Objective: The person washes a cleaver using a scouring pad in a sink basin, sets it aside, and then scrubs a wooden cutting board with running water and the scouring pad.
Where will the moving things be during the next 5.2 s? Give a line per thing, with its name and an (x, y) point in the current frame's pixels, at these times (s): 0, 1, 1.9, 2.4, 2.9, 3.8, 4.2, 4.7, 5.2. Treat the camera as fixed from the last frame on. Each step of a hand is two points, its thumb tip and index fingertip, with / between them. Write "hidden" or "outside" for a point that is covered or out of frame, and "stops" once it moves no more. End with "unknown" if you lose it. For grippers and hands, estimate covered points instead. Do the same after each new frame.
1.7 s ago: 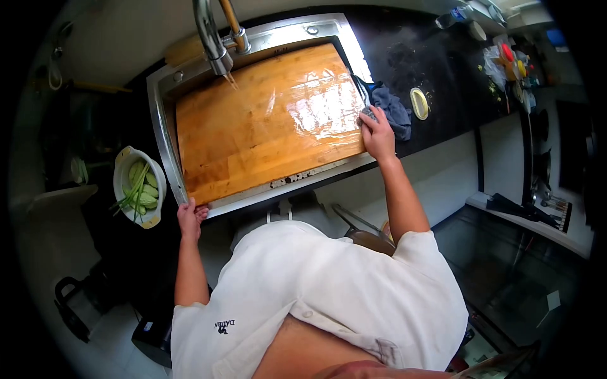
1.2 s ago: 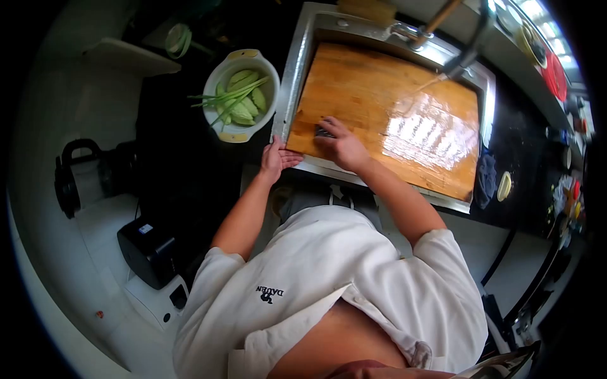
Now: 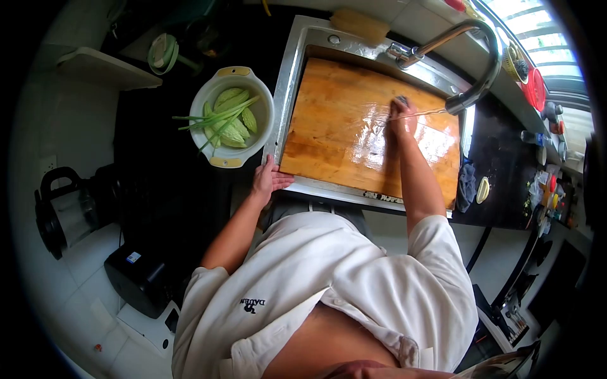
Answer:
wooden cutting board: (375, 128) (377, 131) (405, 139) (405, 139) (397, 141) (453, 163) (456, 151) (461, 154) (436, 145)
steel wool scouring pad: (400, 102) (326, 86) (432, 169) (414, 156) (410, 167) (487, 151) (504, 128) (527, 177) (492, 160)
left hand: (268, 153)/(287, 169) (274, 164)/(281, 169) (402, 87)/(404, 96) (372, 133)/(367, 122) (333, 182)/(353, 156) (399, 149)/(411, 141) (413, 114)/(416, 99) (384, 104)/(372, 82) (365, 129)/(351, 106)
right hand: (392, 104)/(393, 100) (323, 95)/(321, 90) (435, 166)/(435, 158) (409, 167)/(413, 153) (410, 189)/(403, 172) (482, 176)/(480, 164) (491, 152)/(494, 137) (511, 169)/(524, 169) (492, 151)/(502, 157)

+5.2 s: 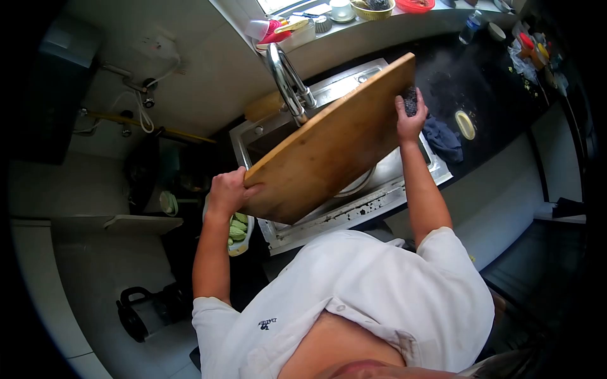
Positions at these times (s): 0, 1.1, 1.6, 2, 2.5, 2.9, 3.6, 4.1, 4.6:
wooden cutting board: (327, 150) (331, 146) (332, 146) (331, 145) (327, 146) (332, 145) (336, 144) (339, 143) (342, 144)
steel wool scouring pad: (410, 101) (400, 70) (396, 73) (396, 74) (350, 109) (320, 143) (340, 107) (396, 101) (403, 100)
left hand: (263, 185)/(242, 181) (261, 136)/(250, 130) (268, 135)/(255, 126) (269, 134)/(256, 126) (269, 134)/(254, 127) (270, 136)/(253, 128) stops
right hand: (398, 97)/(418, 89) (387, 68)/(399, 65) (383, 75)/(394, 67) (383, 76)/(394, 68) (344, 121)/(342, 107) (326, 151)/(316, 139) (341, 121)/(332, 111) (385, 108)/(394, 97) (392, 108)/(399, 99)

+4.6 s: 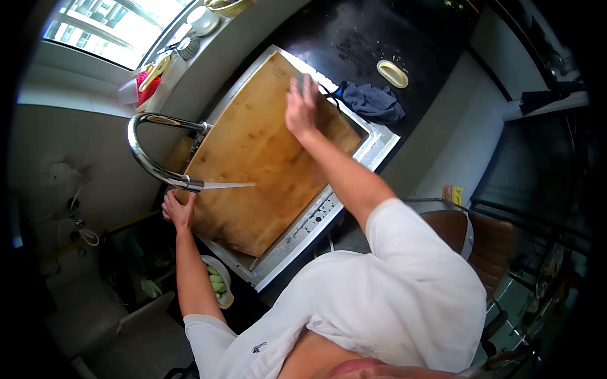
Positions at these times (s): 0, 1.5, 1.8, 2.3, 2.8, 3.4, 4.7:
steel wool scouring pad: (304, 85) (290, 77) (333, 115) (337, 119) (332, 113) (310, 86) (249, 142)
right hand: (296, 101)/(300, 86) (291, 97)/(287, 80) (319, 125)/(322, 109) (322, 125)/(325, 111) (315, 120)/(319, 105) (307, 101)/(306, 85) (258, 154)/(244, 148)

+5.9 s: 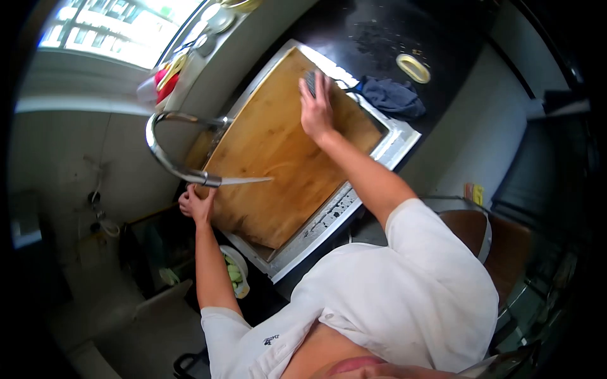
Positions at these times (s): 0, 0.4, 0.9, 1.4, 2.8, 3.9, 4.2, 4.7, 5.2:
wooden cutting board: (286, 152) (277, 157) (268, 168) (257, 180) (238, 198) (244, 193) (255, 182) (277, 165) (280, 156)
steel wool scouring pad: (313, 82) (248, 177) (200, 204) (195, 192) (201, 221) (280, 235) (314, 175) (272, 155) (347, 139)
left hand: (216, 188)/(193, 184) (191, 189)/(190, 197) (172, 207)/(189, 200) (168, 217)/(186, 201) (163, 226)/(186, 203) (167, 215)/(186, 199) (174, 209)/(188, 197) stops
right hand: (307, 99)/(306, 82) (260, 187)/(245, 181) (210, 214)/(197, 207) (207, 208)/(192, 203) (218, 230)/(207, 232) (288, 233)/(289, 234) (322, 176)/(315, 186) (286, 163)/(266, 164) (332, 144)/(357, 133)

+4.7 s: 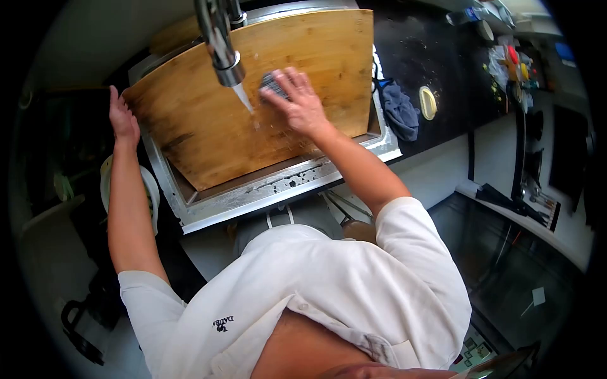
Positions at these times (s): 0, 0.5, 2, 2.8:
steel wool scouring pad: (274, 87) (343, 117) (302, 43) (335, 115)
left hand: (111, 89)/(134, 84) (113, 89)/(134, 85) (126, 87)/(130, 93) (124, 91)/(126, 96)
right hand: (281, 105)/(262, 93) (326, 113)/(354, 119) (308, 51)/(299, 31) (337, 131)/(334, 115)

